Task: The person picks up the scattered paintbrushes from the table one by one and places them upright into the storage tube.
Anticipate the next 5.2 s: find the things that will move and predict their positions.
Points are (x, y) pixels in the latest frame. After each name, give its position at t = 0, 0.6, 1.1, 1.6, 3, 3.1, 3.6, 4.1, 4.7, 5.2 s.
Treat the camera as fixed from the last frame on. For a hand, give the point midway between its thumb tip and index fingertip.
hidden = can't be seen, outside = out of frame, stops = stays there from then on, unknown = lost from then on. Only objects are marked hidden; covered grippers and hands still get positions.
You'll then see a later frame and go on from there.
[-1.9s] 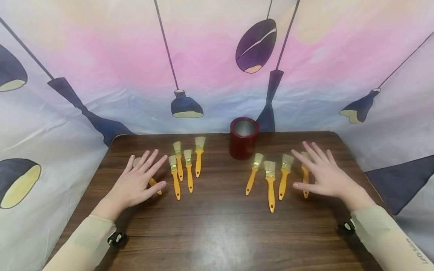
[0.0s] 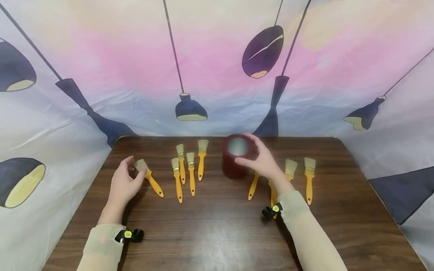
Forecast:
dark red storage tube: (237, 157) (233, 169) stops
wide yellow-handled paintbrush: (150, 178) (151, 178) (147, 178) (160, 153) (226, 152) (227, 152) (233, 160) stops
left hand: (132, 163) (140, 171) (141, 174) (155, 150) (220, 152) (221, 152) (220, 148) (186, 141) (167, 167) (165, 174)
right hand: (235, 146) (230, 160) stops

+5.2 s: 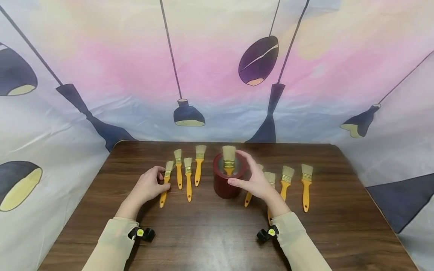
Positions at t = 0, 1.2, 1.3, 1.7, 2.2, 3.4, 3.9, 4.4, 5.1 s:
narrow yellow-handled paintbrush: (166, 184) (160, 161) (162, 159) (183, 145) (216, 143) (222, 161) stops
left hand: (162, 178) (154, 157) (156, 153) (178, 141) (209, 140) (214, 157) (210, 154) (185, 149) (172, 160)

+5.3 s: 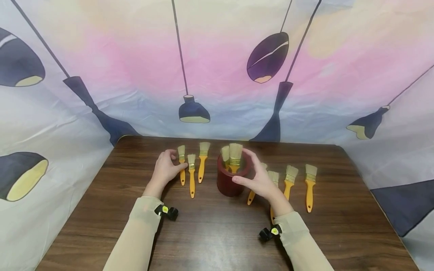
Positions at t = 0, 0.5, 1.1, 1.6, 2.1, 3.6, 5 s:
narrow yellow-handled paintbrush: (182, 165) (178, 166) (179, 156) (179, 140) (191, 137) (229, 157) (229, 159)
left hand: (175, 158) (174, 163) (174, 153) (174, 140) (186, 137) (219, 157) (183, 166)

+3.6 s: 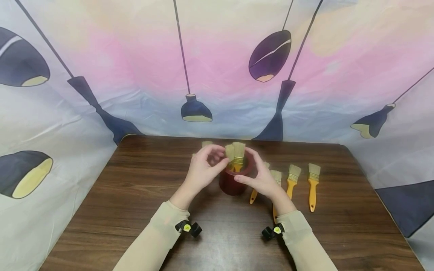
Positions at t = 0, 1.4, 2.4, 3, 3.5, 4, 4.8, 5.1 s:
narrow yellow-handled paintbrush: hidden (192, 171) (186, 158) (184, 141) (191, 136) (218, 147) (229, 159) (229, 161)
left hand: (221, 156) (186, 165) (180, 158) (180, 139) (187, 137) (213, 147) (221, 159) (221, 158)

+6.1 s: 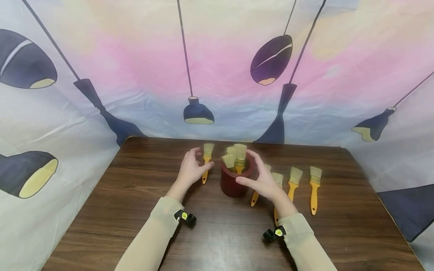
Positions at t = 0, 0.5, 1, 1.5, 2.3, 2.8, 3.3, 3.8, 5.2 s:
wide yellow-handled paintbrush: (207, 163) (207, 163) (203, 162) (201, 154) (213, 141) (216, 140) (218, 143) (224, 154) (231, 163)
left hand: (201, 156) (200, 162) (197, 164) (195, 158) (209, 145) (210, 142) (214, 145) (219, 151) (216, 153)

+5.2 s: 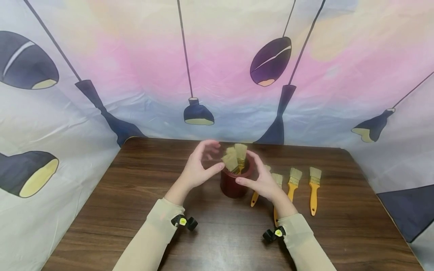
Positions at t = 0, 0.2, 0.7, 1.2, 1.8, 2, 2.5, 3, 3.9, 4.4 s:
dark red storage tube: (236, 176) (234, 177) (227, 177) stops
wide yellow-handled paintbrush: (241, 163) (239, 162) (231, 162) stops
wide yellow-handled paintbrush: (231, 163) (229, 163) (222, 165) stops
wide yellow-handled paintbrush: (315, 190) (315, 190) (315, 190) (315, 190) (315, 190) (315, 190) (316, 191) (318, 187) (300, 148) (265, 133)
left hand: (215, 154) (216, 158) (221, 165) stops
right hand: (235, 165) (235, 165) (229, 167) (249, 163) (302, 174) (308, 178) (311, 188) (313, 185) (291, 147) (257, 133)

